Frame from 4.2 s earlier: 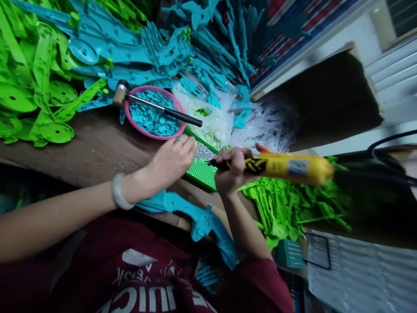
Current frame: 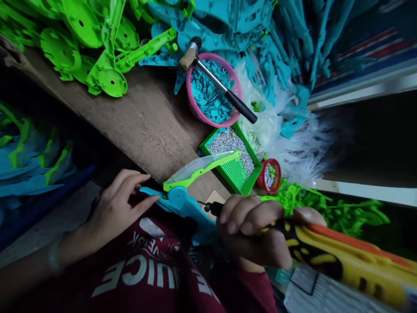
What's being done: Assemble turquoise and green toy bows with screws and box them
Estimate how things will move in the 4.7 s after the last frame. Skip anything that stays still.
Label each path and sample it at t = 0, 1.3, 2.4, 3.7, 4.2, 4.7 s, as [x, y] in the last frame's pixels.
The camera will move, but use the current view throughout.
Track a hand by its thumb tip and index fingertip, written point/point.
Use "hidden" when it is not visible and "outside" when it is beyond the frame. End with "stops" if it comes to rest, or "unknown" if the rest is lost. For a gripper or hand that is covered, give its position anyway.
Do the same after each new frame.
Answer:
turquoise and green toy bow: [199, 218] [202, 252] [239, 224] [170, 190] [161, 190] [208, 204]
left hand: [153, 194]/[149, 180] [182, 178]/[161, 169] [227, 210]/[246, 208] [154, 189]/[146, 173] [157, 188]/[150, 179] [155, 194]/[154, 193]
right hand: [276, 238]/[277, 249] outside [402, 260]/outside unknown

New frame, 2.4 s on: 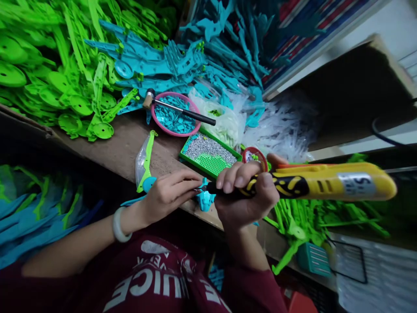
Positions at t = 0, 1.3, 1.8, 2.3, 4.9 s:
turquoise and green toy bow: [205, 197] [160, 195] [153, 196] [190, 196] [180, 191]
yellow electric screwdriver: [309, 183] hidden [107, 188] [210, 160] [298, 156]
left hand: [196, 191]/[206, 184] [146, 195]/[141, 187] [149, 194]/[144, 191] [146, 198]/[149, 201] [205, 204]/[210, 192]

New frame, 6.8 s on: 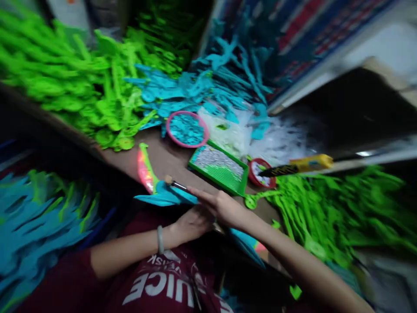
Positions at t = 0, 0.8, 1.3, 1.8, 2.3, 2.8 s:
turquoise and green toy bow: [198, 200] [203, 194] [198, 193] [224, 198] [201, 192] [203, 194]
small black-handled mallet: [188, 190] [293, 246] [297, 186] [289, 166] [305, 192] [305, 192]
right hand: [200, 201]/[185, 187] [301, 262]/[295, 245] [301, 194]/[298, 183] [260, 169]/[258, 168] [286, 204]/[278, 205] [248, 219]/[240, 220]

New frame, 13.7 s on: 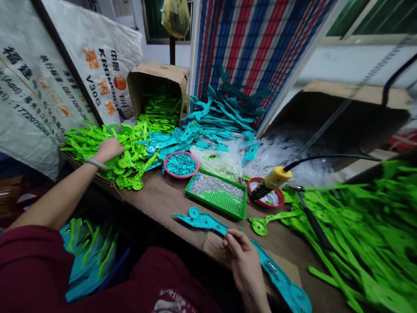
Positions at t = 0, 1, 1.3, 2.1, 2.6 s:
turquoise bow half shell with wires: [248, 243] [249, 230] [249, 230] [260, 234] [256, 236]
green bow limb piece: hidden [217, 205] [216, 201] [214, 201] [210, 192]
right hand: [227, 235]/[228, 234] [212, 213]/[216, 217] [213, 213]/[217, 218] [226, 222]/[223, 221] [213, 223]/[214, 224]

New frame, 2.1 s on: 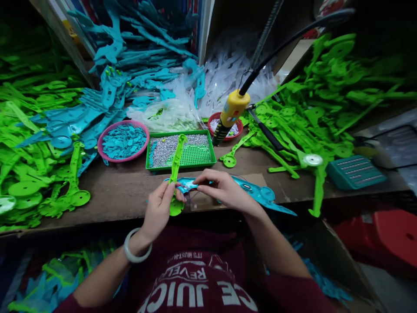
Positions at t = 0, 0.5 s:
turquoise bow half shell with wires: [231, 183] [229, 192]
green bow limb piece: [176, 172] [165, 167]
left hand: [176, 184]/[181, 193] [165, 183]/[171, 177]
right hand: [197, 187]/[194, 187] [183, 201]/[185, 200]

